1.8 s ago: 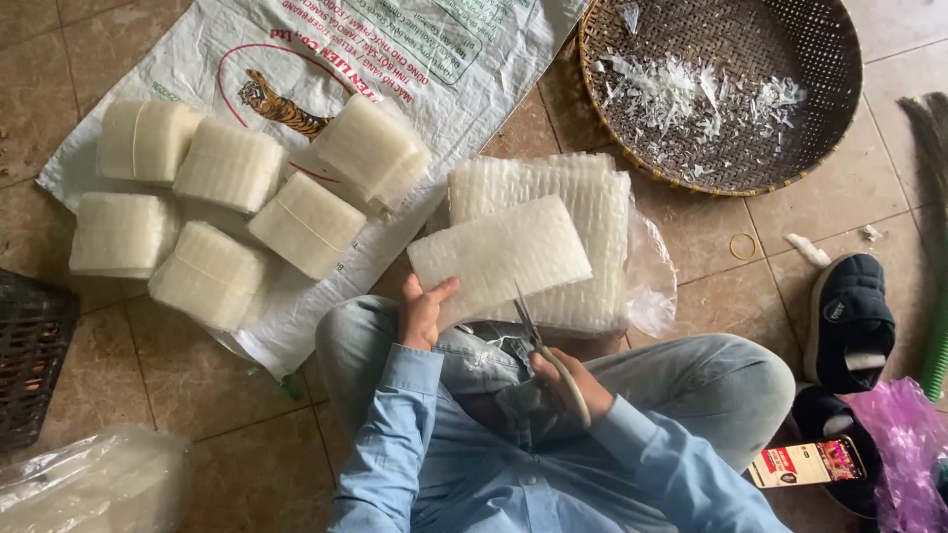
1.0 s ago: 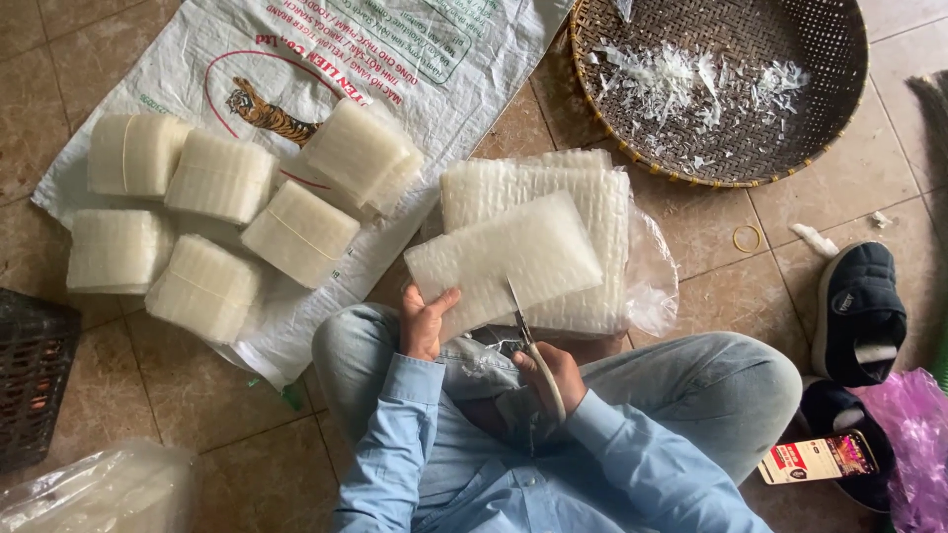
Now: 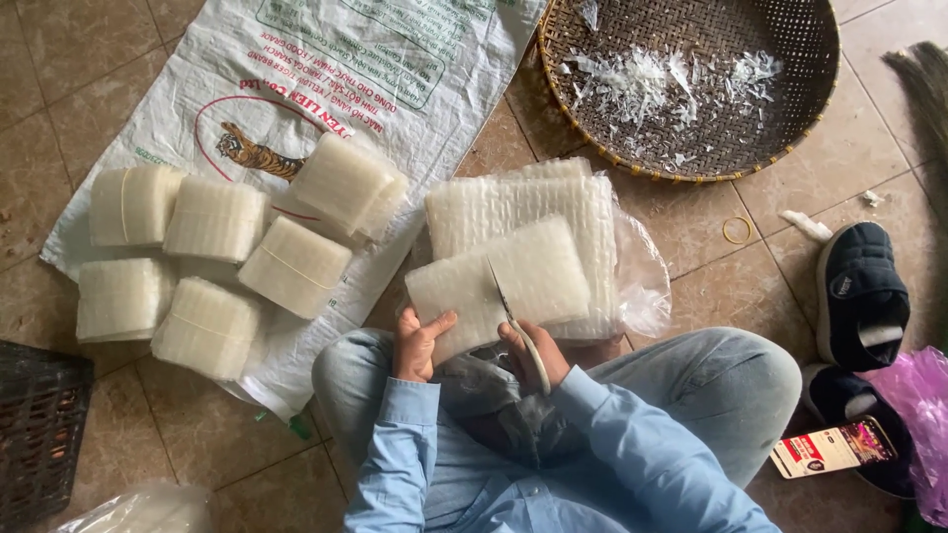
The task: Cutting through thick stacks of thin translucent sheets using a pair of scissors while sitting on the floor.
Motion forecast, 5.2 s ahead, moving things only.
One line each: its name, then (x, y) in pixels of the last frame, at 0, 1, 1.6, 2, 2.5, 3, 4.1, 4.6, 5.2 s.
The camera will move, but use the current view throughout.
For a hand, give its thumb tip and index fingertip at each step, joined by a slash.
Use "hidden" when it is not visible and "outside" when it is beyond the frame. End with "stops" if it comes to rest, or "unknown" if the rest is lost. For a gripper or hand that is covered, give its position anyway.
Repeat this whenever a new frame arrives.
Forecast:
metal scissors: (512, 321) (506, 301) (619, 243) (569, 264) (570, 263) (586, 268) (613, 255) (607, 263) (615, 256)
thin stack of translucent sheets: (498, 286) (501, 292) (530, 280) (526, 271) (522, 265) (418, 234) (344, 187) stops
stack of translucent sheets: (515, 212) (515, 212) (515, 212) (515, 212) (515, 212) (515, 212) (517, 274) (532, 275) (532, 275)
left hand: (458, 313)/(438, 302) (460, 314)/(441, 302) (541, 294)/(513, 284) (534, 291)/(497, 271) (529, 283)/(492, 266) (404, 242)/(366, 232) (457, 285)/(415, 277) (509, 318)/(470, 287) (499, 313)/(466, 288)
right hand: (503, 324)/(509, 350) (492, 301)/(500, 329) (598, 272)/(620, 258) (574, 295)/(583, 269) (574, 295)/(581, 271) (571, 298)/(595, 271) (595, 280)/(625, 261) (600, 288)/(614, 269) (597, 286)/(623, 263)

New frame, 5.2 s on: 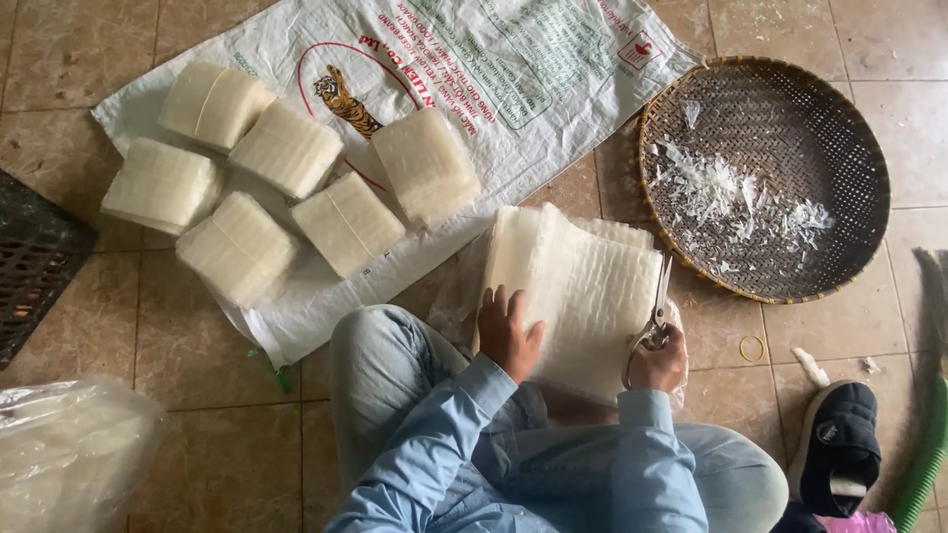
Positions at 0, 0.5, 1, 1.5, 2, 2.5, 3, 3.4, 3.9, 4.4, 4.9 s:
metal scissors: (658, 317) (671, 321) (673, 324) (677, 320) (663, 393) (575, 397) (574, 395) (568, 387) (571, 375) (579, 360) (574, 358)
stack of translucent sheets: (587, 303) (603, 300) (586, 309) (585, 312) (581, 290) (584, 289) (581, 285) (584, 290) stops
left hand: (543, 327)/(525, 292) (594, 365)/(600, 344) (540, 327)/(515, 277) (533, 317)/(520, 289) (508, 300)/(508, 274) (510, 302)/(509, 275) (509, 302)/(506, 279) stops
right hand: (630, 338)/(663, 326) (638, 336)/(670, 325) (643, 335)/(670, 326) (643, 336)/(673, 327) (667, 419)/(633, 409) (574, 409)/(553, 409) (566, 411)/(555, 416) (556, 395)/(549, 413) (554, 378)/(552, 399) (577, 362)/(570, 387) (577, 361)/(564, 381)

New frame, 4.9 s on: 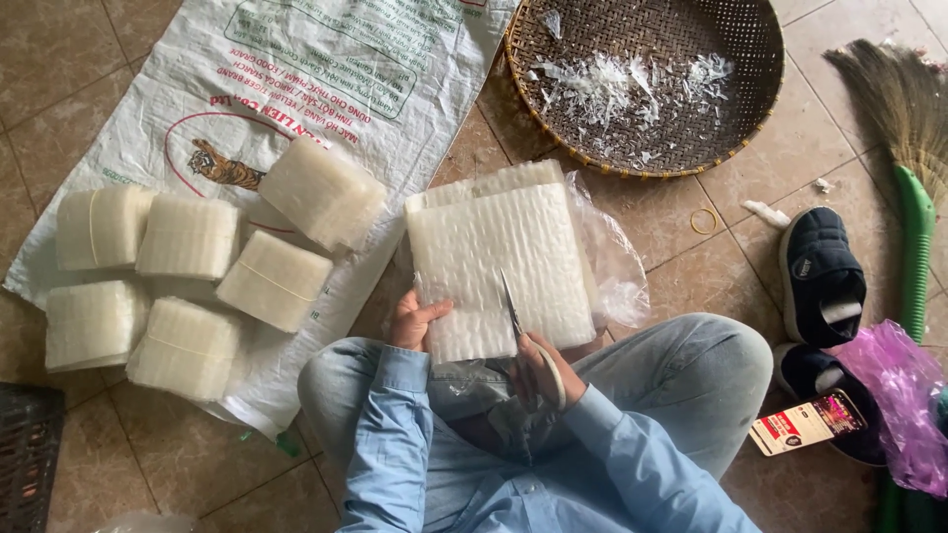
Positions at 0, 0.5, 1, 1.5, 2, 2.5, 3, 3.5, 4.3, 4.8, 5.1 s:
metal scissors: (518, 333) (518, 321) (512, 305) (507, 286) (504, 271) (498, 248) (595, 253) (569, 260) (566, 267) (569, 270) (557, 278)
stack of translucent sheets: (501, 272) (502, 274) (500, 275) (501, 277) (499, 281) (494, 281) (531, 270) (533, 267) (527, 276) (519, 289) (508, 305)
left hand: (451, 302)/(438, 288) (454, 304)/(441, 290) (453, 306)/(441, 291) (454, 308)/(442, 294) (455, 310)/(443, 293) (451, 312)/(438, 293) (525, 292)/(509, 281) (529, 298)/(486, 273) (517, 335)/(498, 348) (506, 342)/(492, 351) (488, 351)/(467, 358)
right hand: (520, 336)/(518, 358) (514, 332)/(512, 349) (500, 308)/(503, 325) (492, 294)/(499, 312) (487, 279)/(495, 293) (489, 254)/(496, 268) (573, 273)/(602, 259) (566, 291)/(581, 271) (568, 295)/(580, 274) (556, 299)/(581, 282) (539, 306)/(566, 287)

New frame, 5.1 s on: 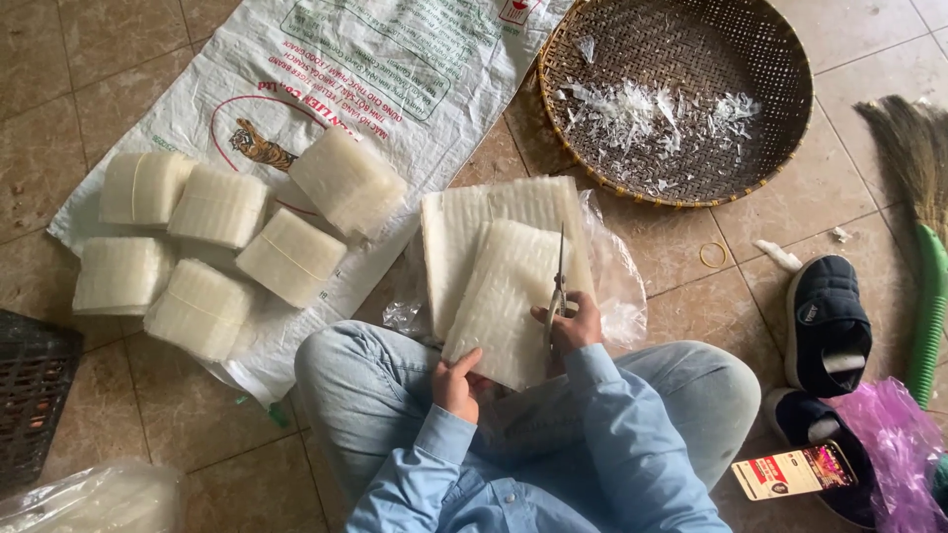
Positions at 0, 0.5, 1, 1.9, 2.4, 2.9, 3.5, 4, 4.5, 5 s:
metal scissors: (558, 284) (552, 311) (593, 300) (615, 232) (626, 231) (534, 343) (512, 321) (509, 320) (509, 315) (511, 311)
stack of translucent sheets: (507, 303) (495, 307) (479, 294) (520, 248) (497, 253) (486, 255) (492, 268) (495, 274) stops
left hand: (480, 344)/(460, 350) (476, 334)/(454, 343) (446, 328)/(431, 323) (486, 274)/(465, 250) (464, 284)/(447, 267) (449, 282)/(430, 267) (454, 290)/(435, 277) (455, 296)/(439, 277) stops
right hand: (537, 309)/(567, 294) (519, 323)/(549, 319) (560, 304)/(598, 301) (580, 247)/(616, 223) (598, 240)/(628, 223) (540, 351)/(534, 372) (508, 336)/(509, 355) (506, 334)/(508, 350) (501, 333)/(509, 352) (496, 318)/(505, 337)

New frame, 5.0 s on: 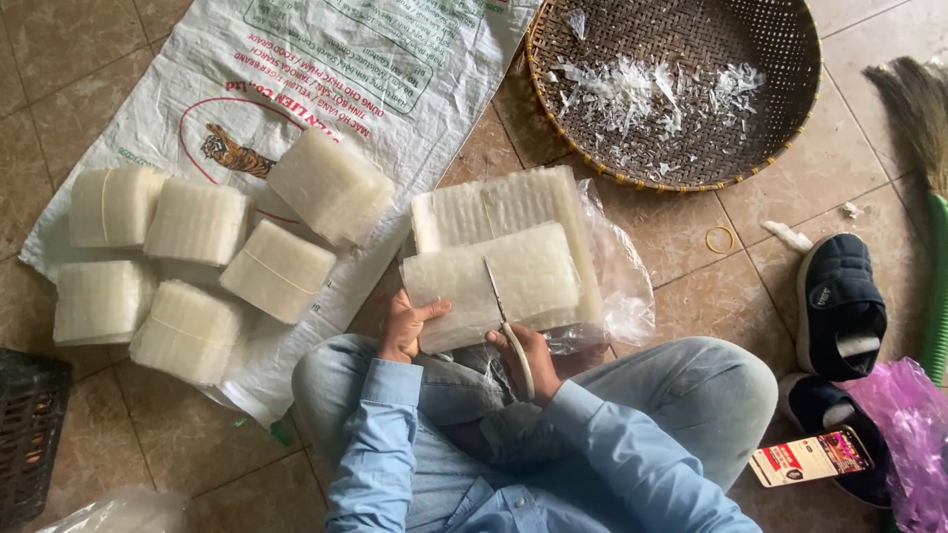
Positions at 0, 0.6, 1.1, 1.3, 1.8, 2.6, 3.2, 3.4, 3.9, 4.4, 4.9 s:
metal scissors: (505, 323) (502, 301) (500, 304) (495, 303) (594, 221) (558, 254) (544, 253) (546, 250) (557, 270) (559, 267) (532, 270)
stack of translucent sheets: (490, 286) (494, 291) (488, 294) (450, 300) (502, 275) (506, 275) (507, 275) (506, 275) (513, 277) (310, 194) (312, 188)
left hand: (449, 309)/(429, 290) (450, 312)/(433, 297) (447, 309)/(429, 297) (443, 310)/(425, 297) (508, 287)/(490, 270) (510, 287)/(484, 274) (508, 288)/(472, 267) (499, 280)/(456, 262) (510, 288)/(471, 258) (303, 206)/(259, 209) (300, 200)/(284, 219)
right hand: (490, 332)/(501, 350) (503, 301)/(502, 317) (499, 308)/(494, 327) (495, 312)/(496, 331) (573, 237)/(604, 219) (543, 272)/(569, 252) (534, 283)/(558, 260) (534, 282)/(559, 261) (539, 291)/(565, 270) (548, 294)/(563, 275) (493, 264)/(505, 233)

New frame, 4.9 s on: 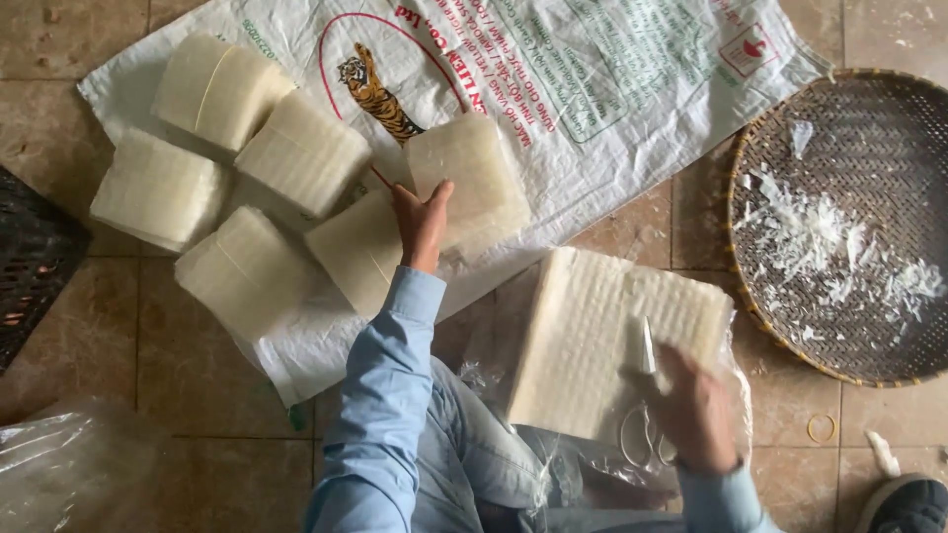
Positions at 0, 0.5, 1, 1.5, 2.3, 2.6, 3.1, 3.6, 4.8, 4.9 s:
thick loose pile of square sheets: (471, 190) (468, 182) (477, 186) (479, 183) (479, 153) (502, 295) outside outside outside outside
left hand: (446, 183)/(412, 186) (455, 178)/(423, 194) (472, 186)/(432, 195) (482, 187)/(428, 176) (474, 194)/(438, 158) (500, 362)/(462, 276) outside outside outside outside
right hand: (628, 370)/(653, 341) (475, 190)/(517, 178) (482, 215)/(515, 181) (495, 214)/(509, 193) (481, 171)/(528, 132) (510, 353)/(570, 266) outside/(492, 503) outside outside outside

